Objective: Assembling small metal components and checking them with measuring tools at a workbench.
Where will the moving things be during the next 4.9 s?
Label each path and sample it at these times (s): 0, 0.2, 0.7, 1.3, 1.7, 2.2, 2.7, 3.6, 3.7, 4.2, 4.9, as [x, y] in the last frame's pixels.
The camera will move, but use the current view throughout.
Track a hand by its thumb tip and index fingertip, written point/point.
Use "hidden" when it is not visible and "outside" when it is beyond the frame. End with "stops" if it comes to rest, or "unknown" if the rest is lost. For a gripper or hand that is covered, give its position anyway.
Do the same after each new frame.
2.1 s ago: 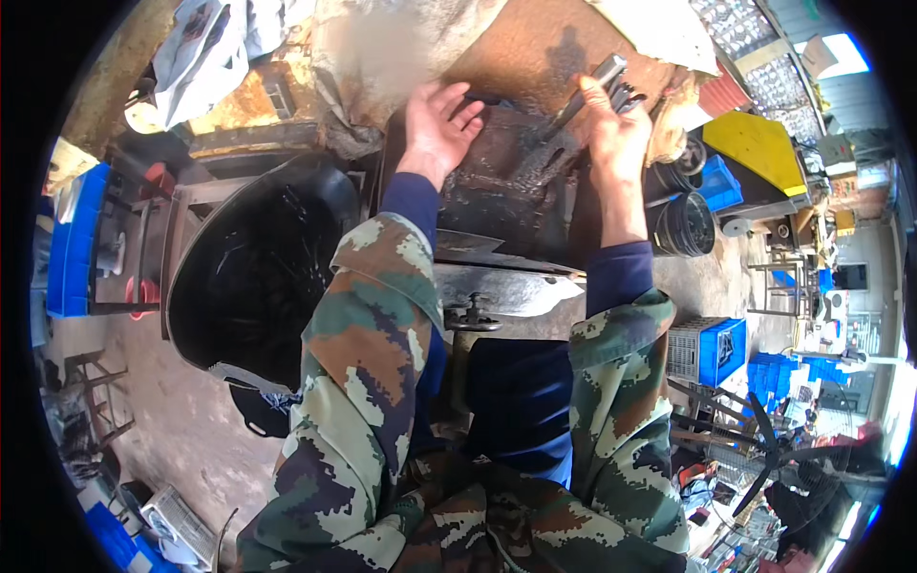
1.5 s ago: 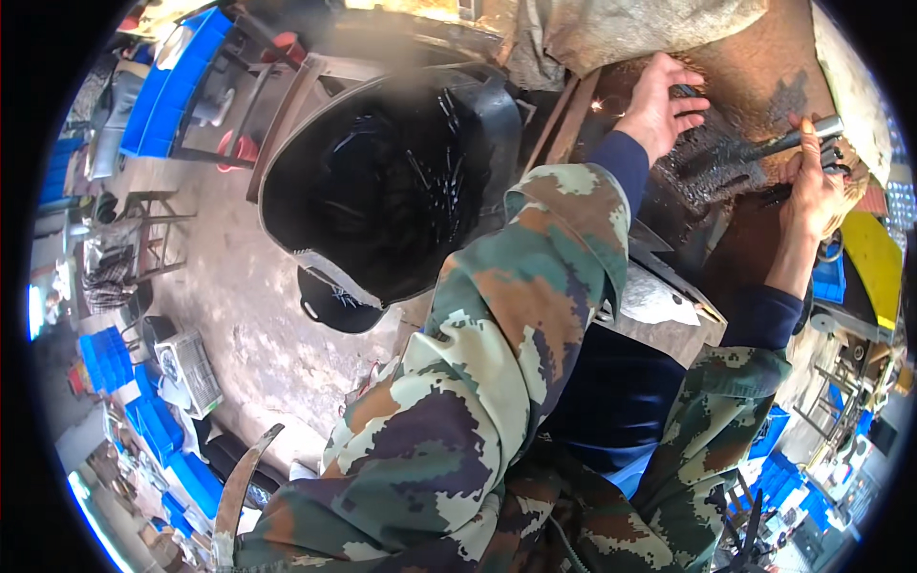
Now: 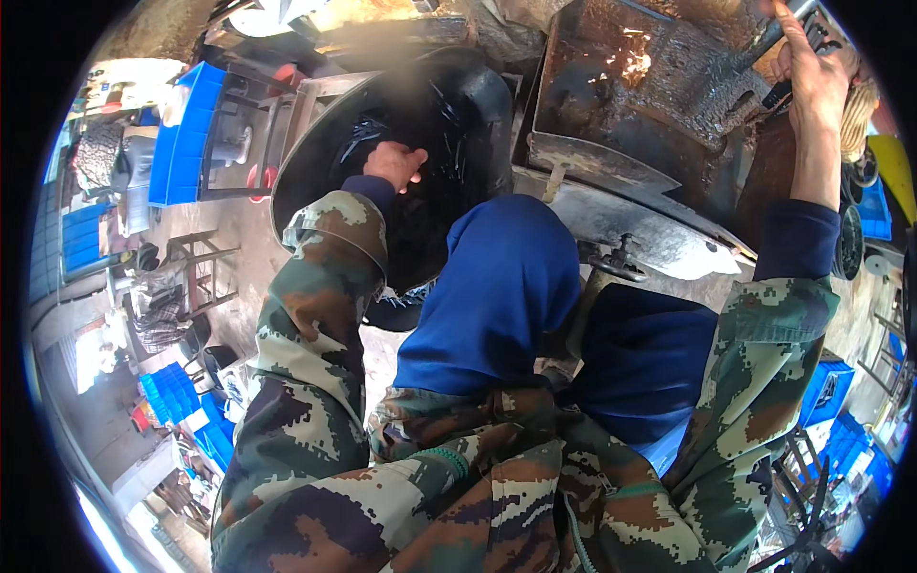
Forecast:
small bunch of steel tweezer blanks: hidden hidden [441, 148] [394, 166] [380, 122] [406, 131] [433, 172] hidden hidden hidden hidden
left hand: [420, 159]/[416, 164] [432, 162]/[427, 170] [452, 171]/[441, 167] [403, 145]/[398, 141] [380, 138]/[381, 136] [392, 144]/[400, 140] [431, 180]/[428, 176] [415, 148]/[423, 146] [417, 149]/[425, 150] [408, 198]/[410, 197] [489, 151]/[471, 140]
right hand: [782, 8]/[789, 13] [781, 8]/[786, 10] [785, 9]/[787, 11] [781, 10]/[784, 11] outside/[777, 8] [783, 10]/[780, 9] [782, 11]/[768, 9] [782, 12]/[781, 11] stops

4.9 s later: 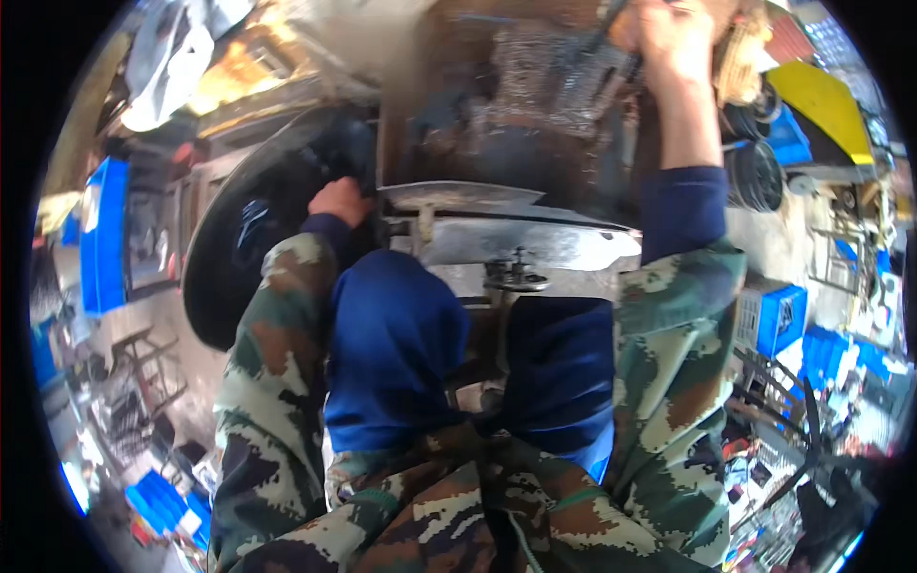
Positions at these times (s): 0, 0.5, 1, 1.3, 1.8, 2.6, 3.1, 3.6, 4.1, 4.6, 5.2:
hinged metal jig with lever handle: [590, 46] [594, 35] [595, 37] [594, 35] [594, 29] [614, 137] [564, 232] [576, 246] stops
bundle of dark metal tweezers: [630, 69] [641, 29] outside outside outside [686, 156] [597, 289] [650, 152] [655, 149] [663, 213] [643, 244]
small bunch of steel tweezer blanks: hidden [310, 145] [359, 35] outside outside outside [512, 98] [558, 75] [513, 89] [541, 112] [484, 73]
single steel tweezer blank: hidden hidden hidden hidden hidden hidden hidden [608, 94] [602, 135] [625, 176] hidden
left hand: [369, 203]/[352, 195] [292, 167]/[302, 162] outside outside outside [495, 9]/[504, 14] [499, 107]/[491, 92] [560, 95]/[558, 110] [500, 86]/[510, 99] [518, 122]/[532, 116] [465, 77]/[458, 83]
right hand: outside outside outside outside outside [619, 170]/[627, 138] [584, 298]/[567, 270] [638, 108]/[628, 103] [629, 127]/[622, 132] [664, 153]/[649, 169] [606, 243]/[602, 218]

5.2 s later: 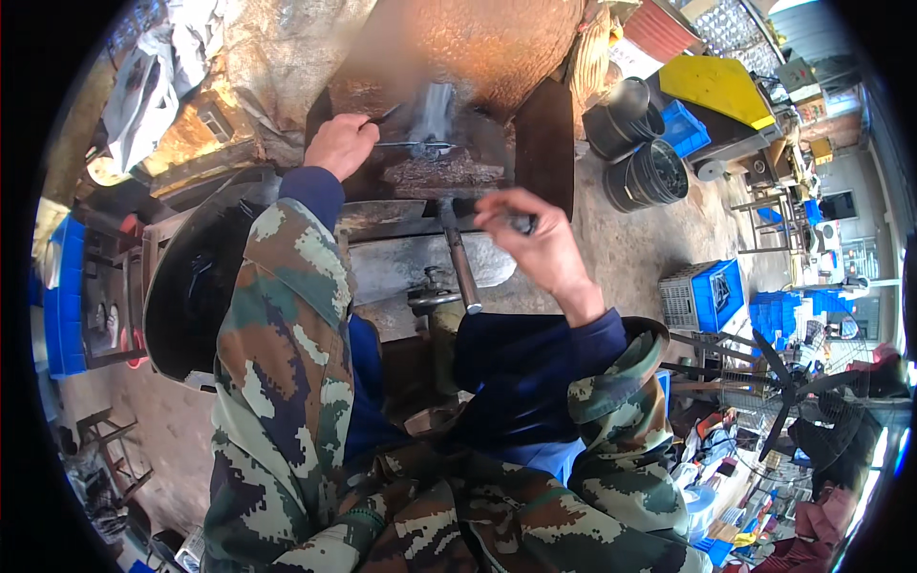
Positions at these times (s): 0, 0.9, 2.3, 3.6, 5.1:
hinged metal jig with lever handle: [454, 241] [469, 83] [468, 79] [453, 66] [462, 71]
bundle of dark metal tweezers: [523, 223] [521, 63] [501, 89] [480, 89] [489, 92]
single steel tweezer blank: [413, 143] hidden [372, 79] stops
left hand: [369, 125]/[365, 132] [365, 80]/[375, 81] [259, 115]/[271, 123] [285, 267]/[264, 263] [231, 270]/[226, 273]
right hand: [491, 230]/[484, 210] [475, 51]/[487, 56] [485, 26]/[488, 30] [469, 19]/[471, 29] [475, 22]/[469, 29]

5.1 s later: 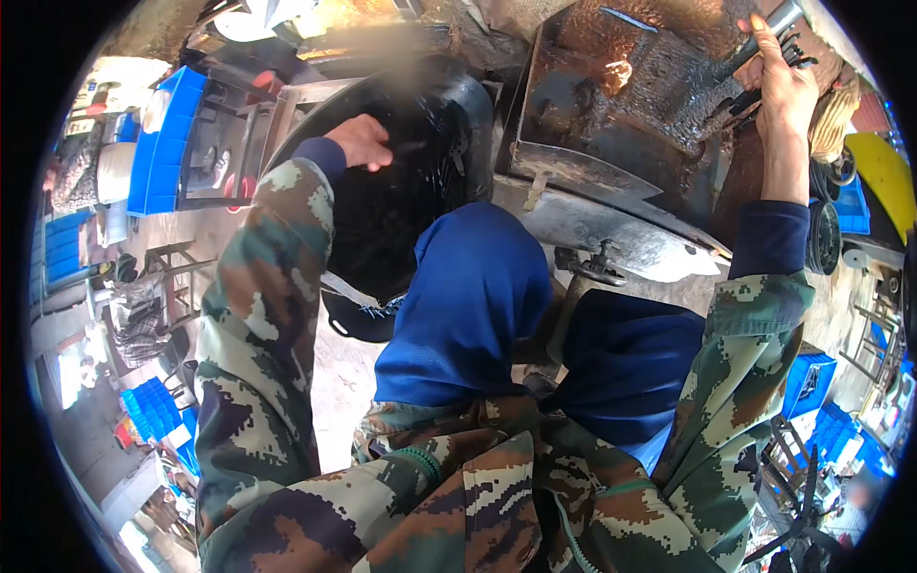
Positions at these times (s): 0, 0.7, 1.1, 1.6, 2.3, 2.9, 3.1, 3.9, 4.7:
hinged metal jig with lever handle: [731, 64] [727, 70] [733, 65] [733, 71] [787, 44] [769, 37] [775, 40] [832, 144] [807, 262]
bundle of dark metal tweezers: [748, 100] [749, 101] [750, 99] [744, 98] hidden hidden hidden [753, 85] [737, 191]
small bunch of steel tweezer blanks: hidden [409, 170] [406, 142] [403, 96] hidden hidden hidden hidden hidden
left hand: [385, 155]/[377, 156] [409, 177]/[411, 174] [409, 196]/[401, 181] [398, 119]/[402, 125] outside/[630, 8] [597, 12]/[614, 16] [583, 14]/[600, 18] outside [572, 66]/[570, 59]
right hand: [757, 22]/[744, 23] [758, 24]/[744, 30] [757, 24]/[746, 35] [757, 20]/[748, 33] [714, 9]/[726, 8] [718, 31]/[722, 11] [715, 37]/[720, 17] [725, 86]/[732, 78] [703, 220]/[707, 201]

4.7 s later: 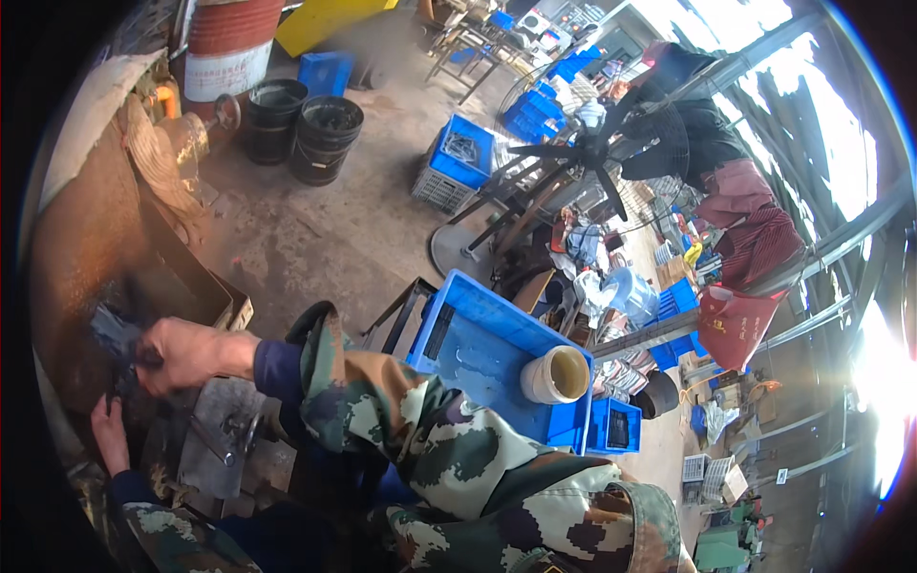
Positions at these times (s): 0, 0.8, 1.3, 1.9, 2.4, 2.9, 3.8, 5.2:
hinged metal jig with lever handle: [136, 365] [191, 424] [191, 424] [191, 424] [191, 424] [165, 445] [76, 333] [60, 344]
bundle of dark metal tweezers: [146, 355] [114, 324] [144, 342] [157, 334] [139, 334] [221, 433] [93, 286] [125, 361]
left hand: [110, 399]/[107, 393] [95, 366]/[104, 360] [116, 402]/[118, 391] [114, 399]/[114, 386] [102, 409]/[99, 397] [94, 414]/[102, 417] [65, 399]/[70, 385] [90, 350]/[91, 327]
right hand: [164, 398]/[154, 387] [105, 336]/[104, 339] [122, 291]/[126, 307] [137, 301]/[140, 306] [131, 356]/[138, 359] [229, 428]/[199, 436] [59, 288]/[65, 289] [130, 401]/[120, 388]

